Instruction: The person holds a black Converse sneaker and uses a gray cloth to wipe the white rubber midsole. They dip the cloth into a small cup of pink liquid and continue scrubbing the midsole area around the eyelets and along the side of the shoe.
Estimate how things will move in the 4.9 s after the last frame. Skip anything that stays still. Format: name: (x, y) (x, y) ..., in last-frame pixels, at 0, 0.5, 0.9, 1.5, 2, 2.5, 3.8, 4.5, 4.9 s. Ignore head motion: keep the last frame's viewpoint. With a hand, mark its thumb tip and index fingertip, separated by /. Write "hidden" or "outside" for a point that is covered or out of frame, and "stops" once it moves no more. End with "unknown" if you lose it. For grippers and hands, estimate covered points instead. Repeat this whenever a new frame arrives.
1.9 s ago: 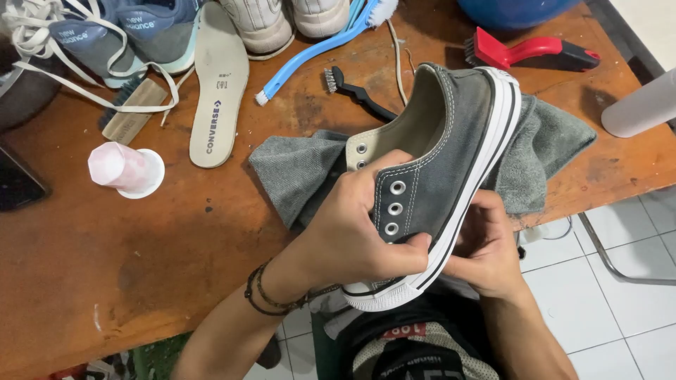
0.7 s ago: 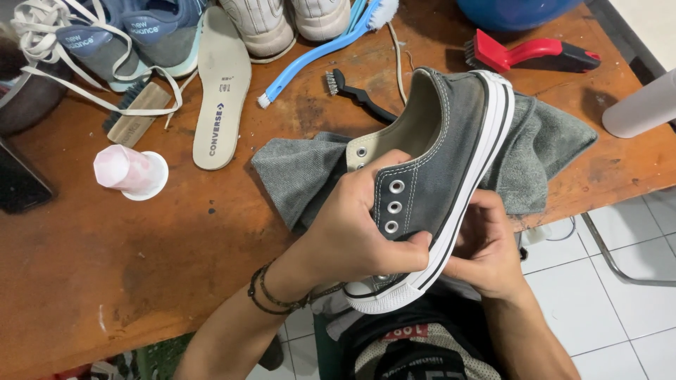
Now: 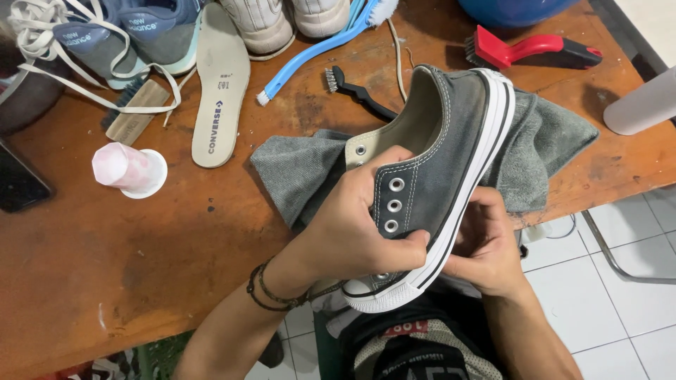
black Converse sneaker: (436, 186) (434, 186) (435, 186) (432, 187) (428, 188) (425, 187) (403, 185) (374, 187) (373, 188)
left hand: (426, 235)/(414, 202) (441, 230)/(427, 191) (420, 241)/(425, 199) (426, 251)/(427, 199) (405, 232)/(404, 209) (403, 231)/(415, 200) (403, 207)/(418, 151) (376, 152)/(349, 116) (374, 154)/(348, 116)
right hand: (431, 256)/(461, 203) (434, 255)/(462, 200) (441, 254)/(472, 198) (438, 252)/(468, 198) (435, 254)/(462, 197) (432, 254)/(460, 197) (448, 234)/(445, 192) (540, 206)/(553, 207) (531, 212)/(543, 205)

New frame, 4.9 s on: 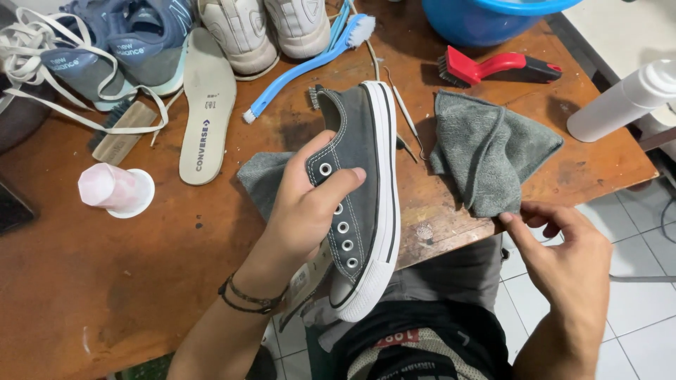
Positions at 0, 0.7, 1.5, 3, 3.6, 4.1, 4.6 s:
black Converse sneaker: (357, 201) (278, 163) (230, 162) (344, 209) (349, 214) (368, 219) (387, 235)
gray microfiber cloth: (266, 179) (266, 179) (387, 215) (432, 278) (427, 286) (425, 283) (446, 278)
left hand: (356, 167)/(331, 133) (233, 145)/(252, 127) (170, 139)/(195, 96) (349, 184)/(353, 160) (353, 183)/(347, 147) (373, 197)/(358, 174) (423, 245)/(402, 218)
right hand: (508, 217)/(518, 211) (468, 189)/(491, 196) (461, 194)/(468, 184) (477, 223)/(457, 239) (472, 249)/(467, 249) (446, 219)/(444, 210) (484, 203)/(480, 201)

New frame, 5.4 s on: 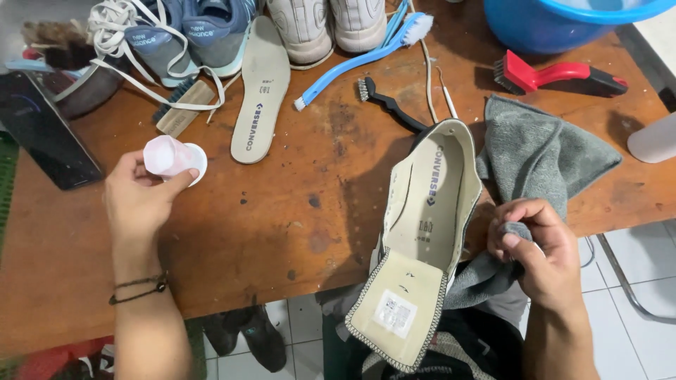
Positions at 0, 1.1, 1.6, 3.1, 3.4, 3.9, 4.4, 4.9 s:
gray microfiber cloth: (488, 272) (504, 273) (478, 256) (440, 240) (444, 232) (456, 238) (466, 257) hidden
small pink plastic cup: (174, 159) (384, 208) (400, 214) (398, 215) (393, 215) (386, 220) (387, 223) (397, 229)
left hand: (194, 174)/(161, 157) (381, 210)/(368, 194) (381, 227)/(386, 200) (419, 225)/(390, 204) (412, 218)/(382, 206) (402, 211)/(371, 214) (400, 226)/(369, 220) (388, 243)/(388, 232)
right hand: (507, 235)/(513, 224) (519, 262)/(523, 247) (476, 246)/(463, 235) (461, 248)/(458, 247) (464, 243)/(477, 251) (460, 248)/(509, 272) (469, 274)/(535, 301) (443, 258)/(458, 290)

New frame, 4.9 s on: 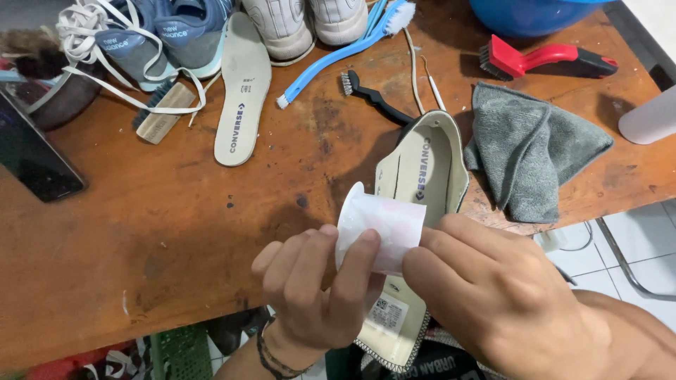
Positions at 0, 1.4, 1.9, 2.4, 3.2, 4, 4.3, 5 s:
black Converse sneaker: (418, 222) (418, 222) (418, 222) (406, 218) (370, 233) (378, 236) stops
gray microfiber cloth: hidden (496, 303) (487, 307) (477, 301) (429, 294) (414, 298) stops
small pink plastic cup: (380, 231) (221, 198) stops
left hand: (371, 246)/(369, 235) (240, 214)/(207, 200) (359, 257)/(352, 228) (444, 213)/(425, 221) (386, 226)/(393, 204) (400, 232)/(396, 218) (401, 231)/(403, 219) (401, 231)/(404, 220)
right hand: (423, 262)/(443, 293) (552, 237)/(543, 226) (533, 241)/(526, 236) (530, 243)/(520, 248) (448, 230)/(444, 229) (410, 273)/(414, 265) (408, 276)/(413, 267) (412, 270)/(412, 257)

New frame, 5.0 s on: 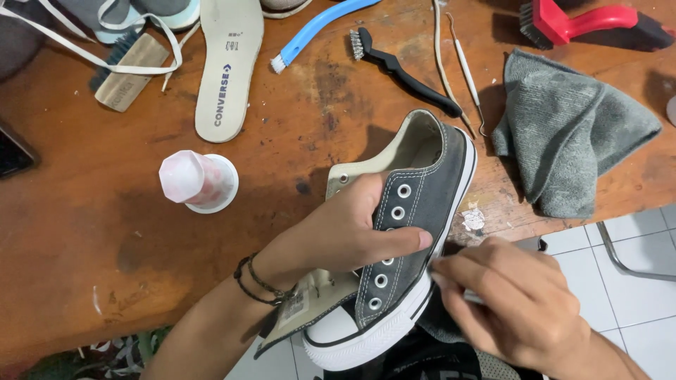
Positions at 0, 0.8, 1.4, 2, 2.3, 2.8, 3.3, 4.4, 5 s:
black Converse sneaker: (396, 237) (393, 235) (423, 250) (442, 231) (362, 245) (431, 197) (428, 185) (439, 188) (441, 188)
gray microfiber cloth: (444, 317) (473, 286) (509, 295) (516, 326) (500, 300) (467, 297) (441, 296) (444, 299) (453, 293)
left hand: (429, 232)/(431, 217) (423, 231)/(425, 212) (367, 205)/(409, 218) (352, 250)/(349, 266) (398, 222)/(348, 209) (445, 206)/(402, 185) (436, 206)/(451, 185) (446, 208)/(442, 200) (447, 208)/(444, 199)
right hand: (440, 279)/(440, 263) (505, 220)/(503, 222) (579, 230)/(561, 229) (641, 233)/(612, 229) (593, 253)/(580, 251) (503, 266)/(497, 259) (467, 236)/(473, 233) (451, 244)/(461, 239) (465, 222)/(474, 219)

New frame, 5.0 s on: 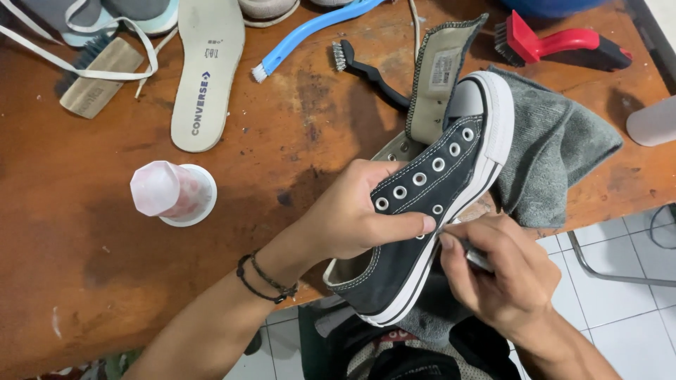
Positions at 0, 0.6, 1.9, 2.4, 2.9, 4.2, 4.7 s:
left hand: (431, 221)/(428, 212) (430, 222)/(418, 214) (427, 220)/(423, 214) (427, 220)/(413, 217) (429, 221)/(412, 218) (430, 223)/(410, 221) (430, 223)/(423, 219)
right hand: (448, 235)/(457, 231) (432, 260)/(439, 249) (448, 250)/(447, 237) (451, 240)/(453, 232) (457, 234)/(464, 232) (449, 252)/(453, 242) (444, 264)/(446, 252)

